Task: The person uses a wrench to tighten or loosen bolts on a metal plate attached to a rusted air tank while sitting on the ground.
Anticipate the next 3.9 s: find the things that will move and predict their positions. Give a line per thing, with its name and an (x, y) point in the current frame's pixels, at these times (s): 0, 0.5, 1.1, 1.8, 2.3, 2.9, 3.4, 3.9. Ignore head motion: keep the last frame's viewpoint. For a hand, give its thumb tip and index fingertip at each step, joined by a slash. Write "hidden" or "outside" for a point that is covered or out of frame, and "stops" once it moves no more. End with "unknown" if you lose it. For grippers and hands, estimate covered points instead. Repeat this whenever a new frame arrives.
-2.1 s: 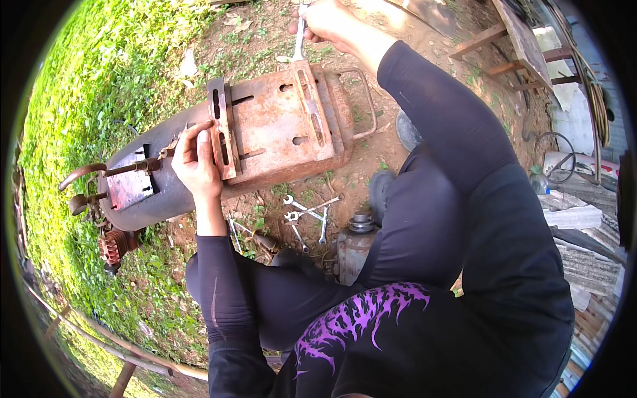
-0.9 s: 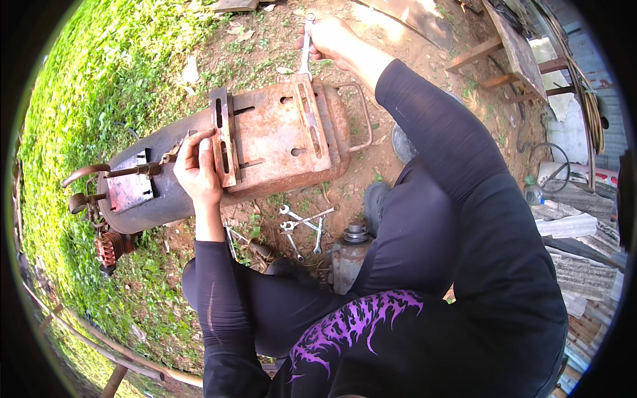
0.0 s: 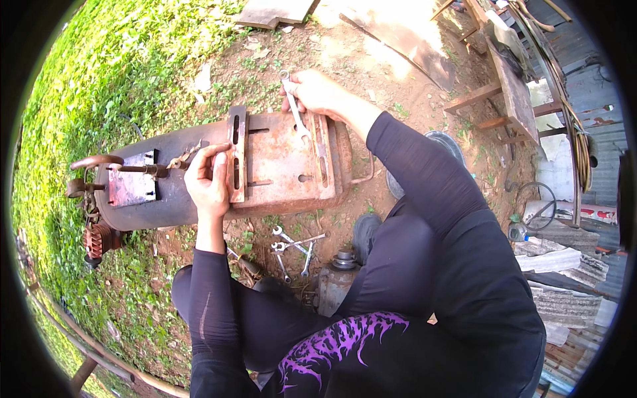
large silver combination wrench: (295, 109) (310, 81) (284, 147) (300, 86) (323, 55) (344, 72) stops
left hand: (222, 154)/(225, 145) (219, 153)/(223, 145) (216, 153)/(219, 144) (216, 152)/(220, 144) (276, 130)/(276, 118) (302, 128)/(295, 118) (309, 127)/(301, 120) (313, 126)/(303, 123)
right hand: (287, 84)/(283, 96) (308, 67)/(300, 74) (248, 132)/(252, 136) (295, 67)/(288, 78) (337, 20)/(323, 29) (353, 42)/(343, 47) (353, 49)/(340, 52) (353, 50)/(341, 53)

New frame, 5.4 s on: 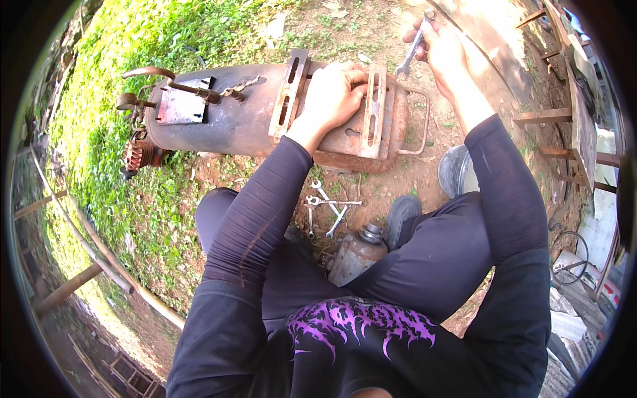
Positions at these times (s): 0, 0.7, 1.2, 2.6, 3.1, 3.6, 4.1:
large silver combination wrench: (415, 46) (415, 45) (419, 48) (415, 47) (416, 47) (416, 46) (405, 68)

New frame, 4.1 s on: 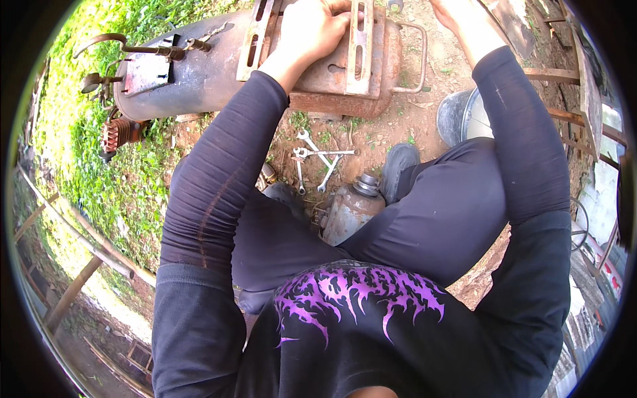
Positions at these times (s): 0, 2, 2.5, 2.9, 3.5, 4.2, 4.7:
large silver combination wrench: (396, 4) outside outside hidden hidden outside outside
short silver wrench: (329, 173) (329, 173) (329, 173) (329, 173) (329, 173) (340, 164) (341, 170)
left hand: (360, 10)/(355, 4) (365, 12)/(367, 8) (357, 9)/(351, 1) (317, 86)/(307, 80) (308, 158)/(304, 150) (326, 165)/(325, 159) (267, 163)/(258, 168)

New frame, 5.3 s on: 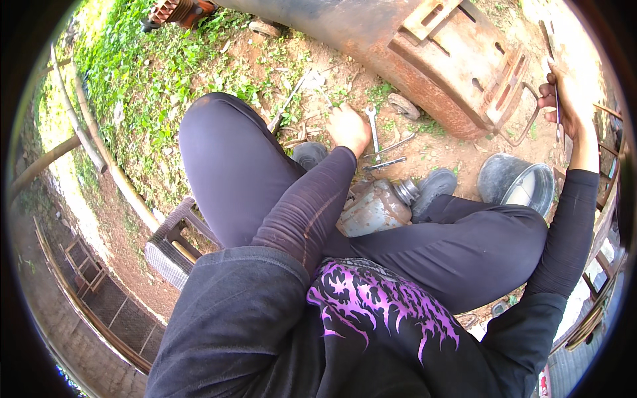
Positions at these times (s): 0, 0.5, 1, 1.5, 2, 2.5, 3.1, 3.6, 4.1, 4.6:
large silver combination wrench: (557, 104) (550, 115) (565, 86) (566, 100) (571, 109) (573, 112) (569, 88) (571, 94) (536, 119) (465, 80)
left hand: (358, 120)/(346, 109) (388, 139)/(385, 136) (402, 158)/(398, 156) (475, 92)/(479, 84) (489, 81)/(492, 71) (503, 48)/(502, 43) (405, 136)/(397, 126) (464, 102)/(466, 92) (391, 19)/(393, 14) outside/(378, 3)
right hand: (549, 65)/(546, 76) (541, 85)/(542, 86) (547, 77)/(548, 75) (548, 92)/(557, 108) (554, 96)/(560, 106) (558, 93)/(564, 103) (552, 84)/(558, 92) (563, 94)/(563, 94) (550, 78)/(548, 79) (478, 90)/(476, 91)

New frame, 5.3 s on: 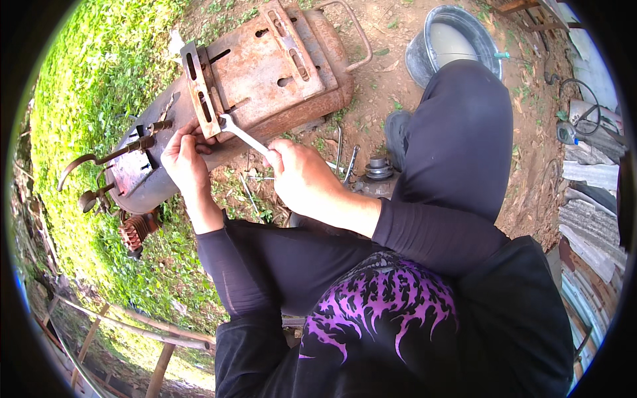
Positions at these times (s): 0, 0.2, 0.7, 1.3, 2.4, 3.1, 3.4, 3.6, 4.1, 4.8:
large silver combination wrench: (253, 142) (250, 148) (252, 126) (232, 148) (251, 119) (236, 82) (215, 93) (203, 100) (256, 118) (247, 104)
left hand: (189, 134)/(198, 117) (176, 138)/(177, 118) (155, 142)/(149, 133) (183, 135)/(188, 116) (191, 129)/(189, 118) stops
right hand: (274, 155)/(277, 165) (268, 161)/(266, 169) (275, 131)/(275, 134) (244, 162)/(240, 181) (270, 111)/(285, 113) (240, 71)/(236, 74) (194, 86)/(198, 83) (199, 76)/(200, 73) (271, 115)/(267, 120) (255, 98)/(251, 102)

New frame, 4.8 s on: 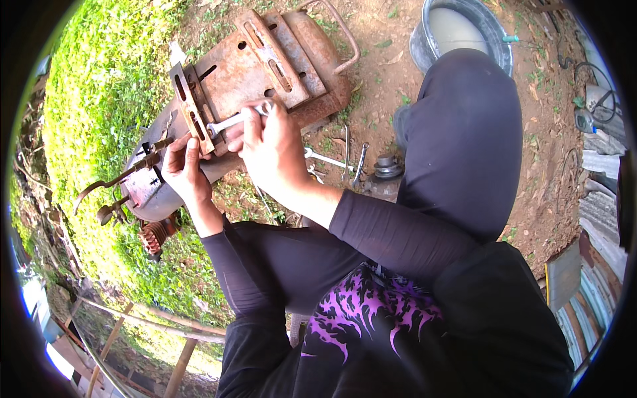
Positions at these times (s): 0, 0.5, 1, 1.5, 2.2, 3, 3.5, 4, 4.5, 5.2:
large silver combination wrench: (239, 118) (200, 109) (255, 128) (238, 157) (232, 169) (221, 167) (241, 138) (207, 108) (244, 137) (240, 152)
left hand: (191, 142)/(189, 136) (189, 142)/(189, 136) (195, 140)/(192, 135) (190, 141)/(191, 135) (190, 142)/(189, 139) (182, 152)/(190, 134) stops
right hand: (245, 112)/(243, 115) (193, 84)/(197, 94) (269, 132)/(273, 127) (254, 172)/(251, 178) (242, 196)/(243, 191) (220, 184)/(218, 185) (248, 141)/(251, 131) (202, 89)/(200, 86) (265, 156)/(274, 155) (255, 162)/(257, 159)

